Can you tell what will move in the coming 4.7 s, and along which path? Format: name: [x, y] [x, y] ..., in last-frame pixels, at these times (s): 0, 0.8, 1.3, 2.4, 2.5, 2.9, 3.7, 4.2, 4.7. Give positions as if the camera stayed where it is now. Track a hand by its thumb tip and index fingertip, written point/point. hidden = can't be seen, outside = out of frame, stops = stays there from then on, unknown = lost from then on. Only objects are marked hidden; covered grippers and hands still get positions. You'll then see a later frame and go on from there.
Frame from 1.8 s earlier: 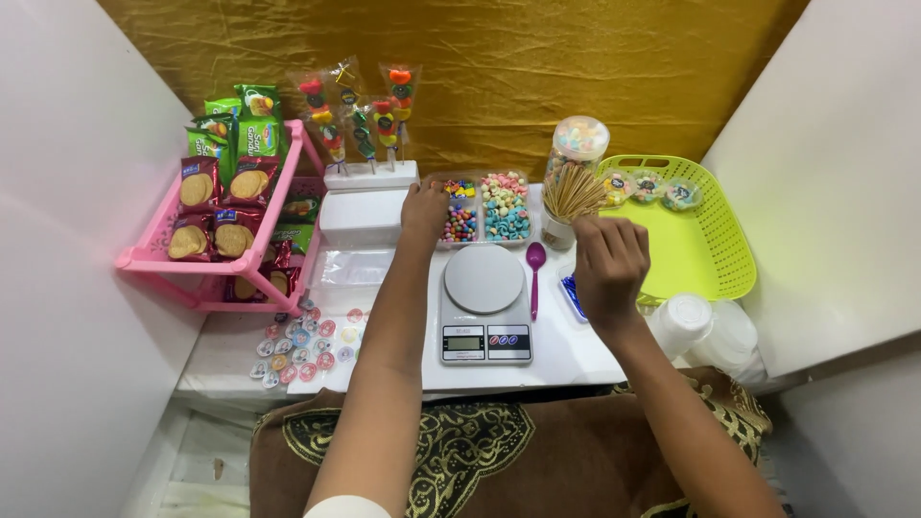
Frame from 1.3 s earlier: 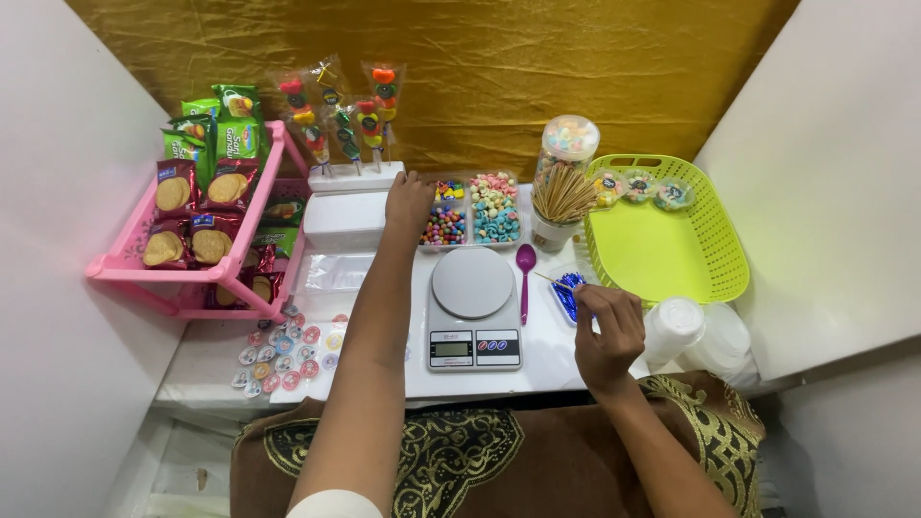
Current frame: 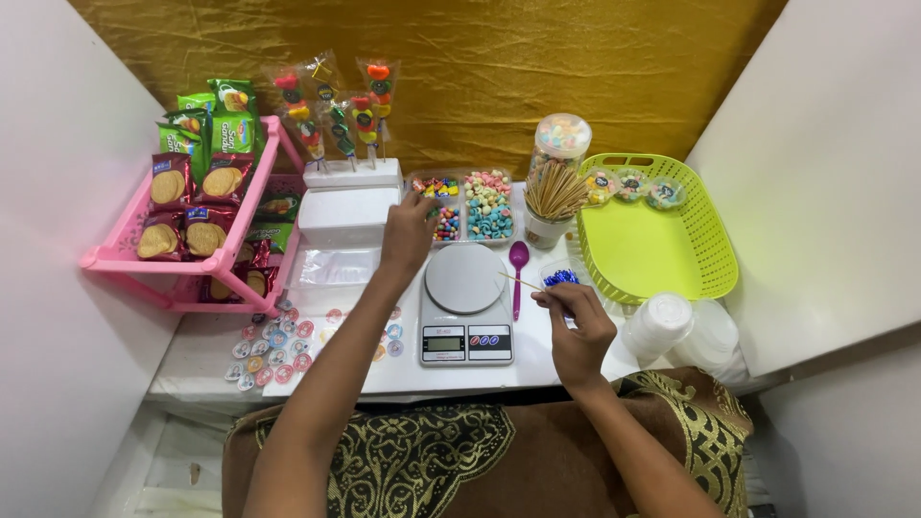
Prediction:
wooden skewer: [532, 286] [493, 301] [488, 307] [491, 310] [491, 310] [491, 315] stops
green cube bead: hidden [445, 287] [443, 290] [464, 303] [467, 306] [475, 310] [496, 321] stops
left hand: [435, 221]/[438, 209] [454, 295]/[450, 276] [441, 295]/[448, 280] [464, 306]/[469, 294] [467, 307]/[472, 296] [474, 314]/[481, 302] [432, 207]/[441, 200] [421, 191]/[430, 190] [416, 189]/[425, 192]
right hand: [548, 289]/[545, 295] [521, 321]/[514, 314] [522, 319]/[515, 314] [515, 318]/[509, 314] [515, 316]/[508, 311] [508, 317]/[500, 314] [499, 329]/[497, 325] stops

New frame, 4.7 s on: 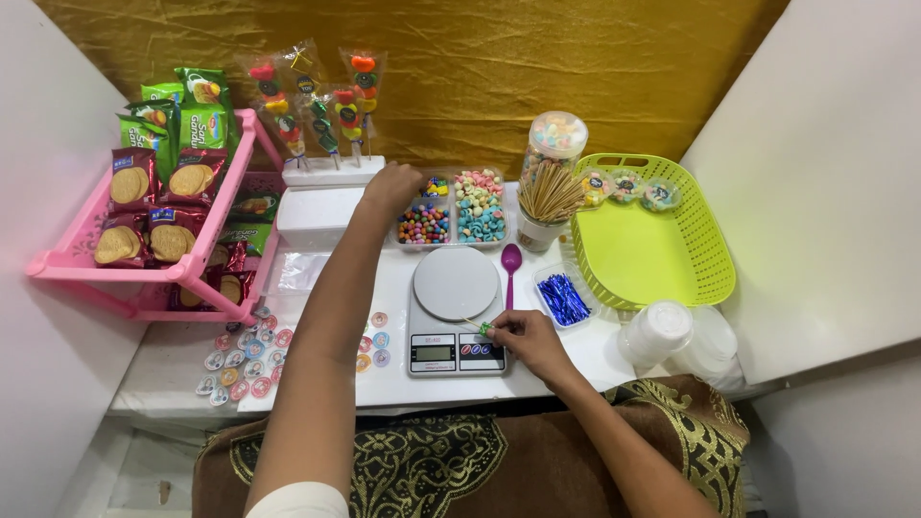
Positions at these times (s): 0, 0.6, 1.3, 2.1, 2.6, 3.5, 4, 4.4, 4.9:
wooden skewer: [476, 325] [487, 313] [482, 328] [478, 329] [479, 333] [476, 339] stops
yellow cube bead: hidden hidden [460, 318] [459, 324] [462, 329] [479, 340] stops
left hand: [404, 187]/[413, 190] [438, 262]/[448, 259] [451, 323]/[458, 316] [453, 329]/[459, 323] [455, 334]/[462, 325] [473, 347]/[479, 336] [467, 332]/[466, 308] [432, 271]/[433, 260] [404, 186]/[409, 182]

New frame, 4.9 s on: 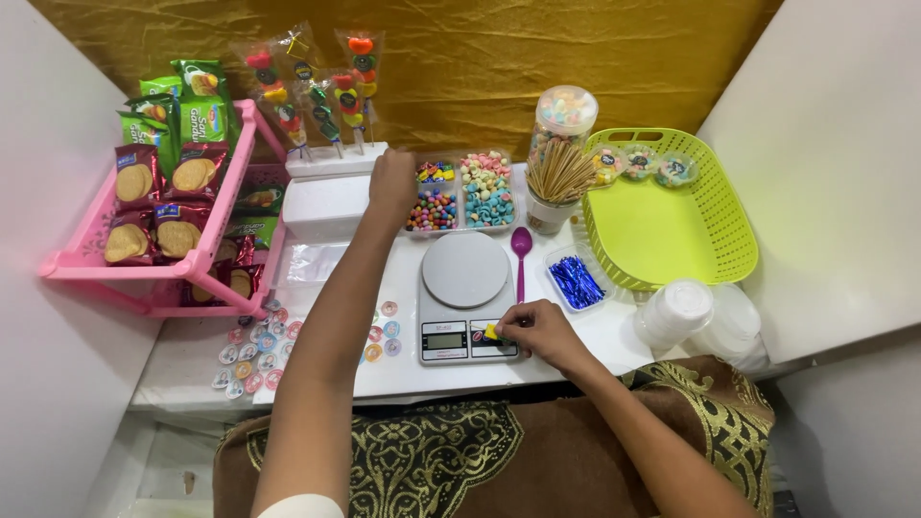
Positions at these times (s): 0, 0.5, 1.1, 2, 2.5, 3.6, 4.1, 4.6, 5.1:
left hand: [406, 174]/[410, 169] [403, 169]/[406, 169] [443, 169]/[447, 162] [410, 172]/[415, 173] [412, 162]/[417, 155] [467, 306]/[464, 289] [468, 310]/[462, 294] [477, 321]/[470, 304] [477, 323]/[470, 309]

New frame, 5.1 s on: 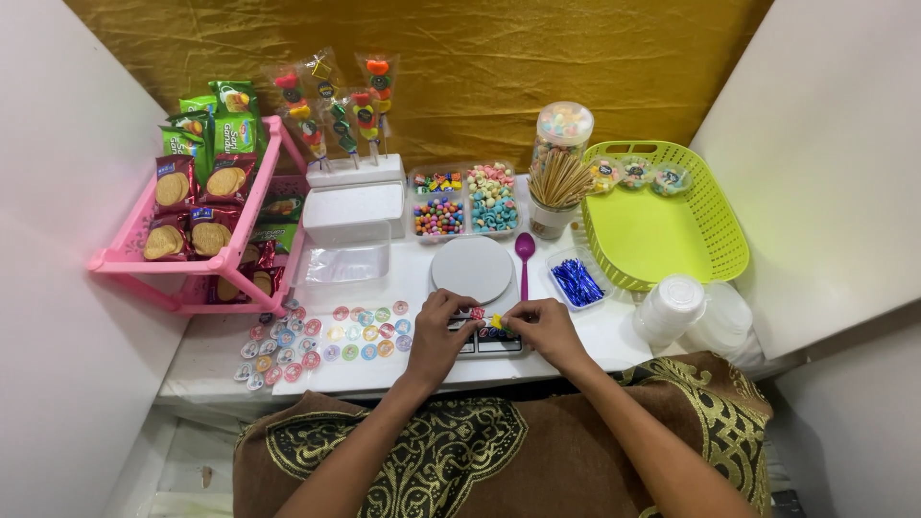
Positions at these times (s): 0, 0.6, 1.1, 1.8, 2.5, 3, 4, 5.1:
wooden skewer: [488, 319] [476, 289] stops
yellow cube bead: [497, 321] [485, 290] [487, 286] [483, 291] stops
red cube bead: [476, 312] [466, 287] [466, 284] [469, 288] [471, 290] stops
left hand: [485, 320]/[479, 306] [476, 291]/[466, 279] [469, 291]/[466, 277] [468, 291]/[468, 280] [469, 291]/[470, 281] [471, 292]/[472, 282] [466, 288]/[461, 268] [447, 194]/[452, 192]
right hand: [509, 326]/[504, 322] [494, 291]/[492, 291] stops

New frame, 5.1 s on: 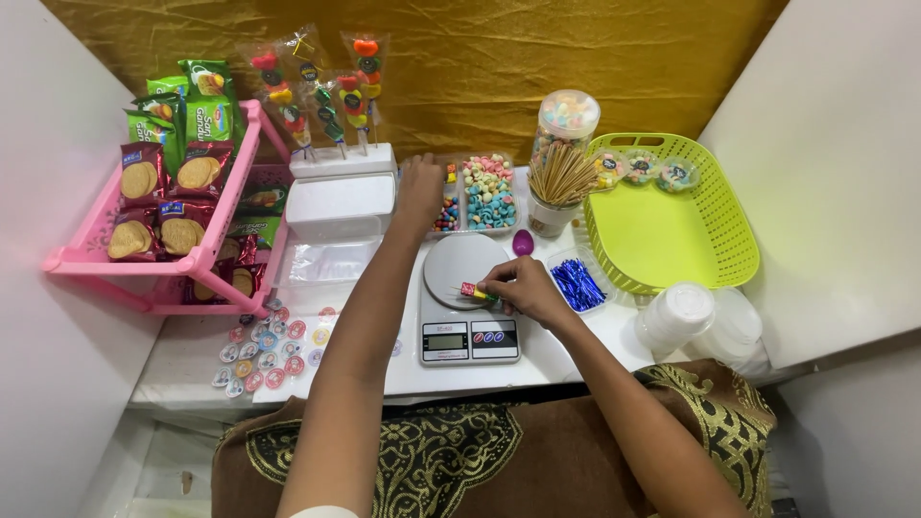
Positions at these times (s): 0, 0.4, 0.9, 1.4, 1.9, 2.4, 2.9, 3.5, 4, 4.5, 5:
blue cube bead: hidden hidden [437, 254] [440, 289] [442, 291] [446, 294] stops
left hand: [436, 183]/[441, 181] [424, 177]/[428, 172] [441, 258]/[446, 248] [443, 295]/[451, 273] [444, 296]/[452, 271] [447, 298]/[455, 275] [454, 302]/[460, 280] [455, 303]/[463, 286] [455, 302]/[460, 285] stops
right hand: [485, 289]/[481, 291] [485, 288]/[480, 290] [489, 288]/[486, 289] [489, 289]/[485, 290] [487, 293]/[483, 293] [487, 294]/[481, 294] [484, 296]/[481, 295] [482, 296]/[478, 293] [480, 311]/[477, 289] [485, 300]/[477, 283] [483, 303]/[478, 282]

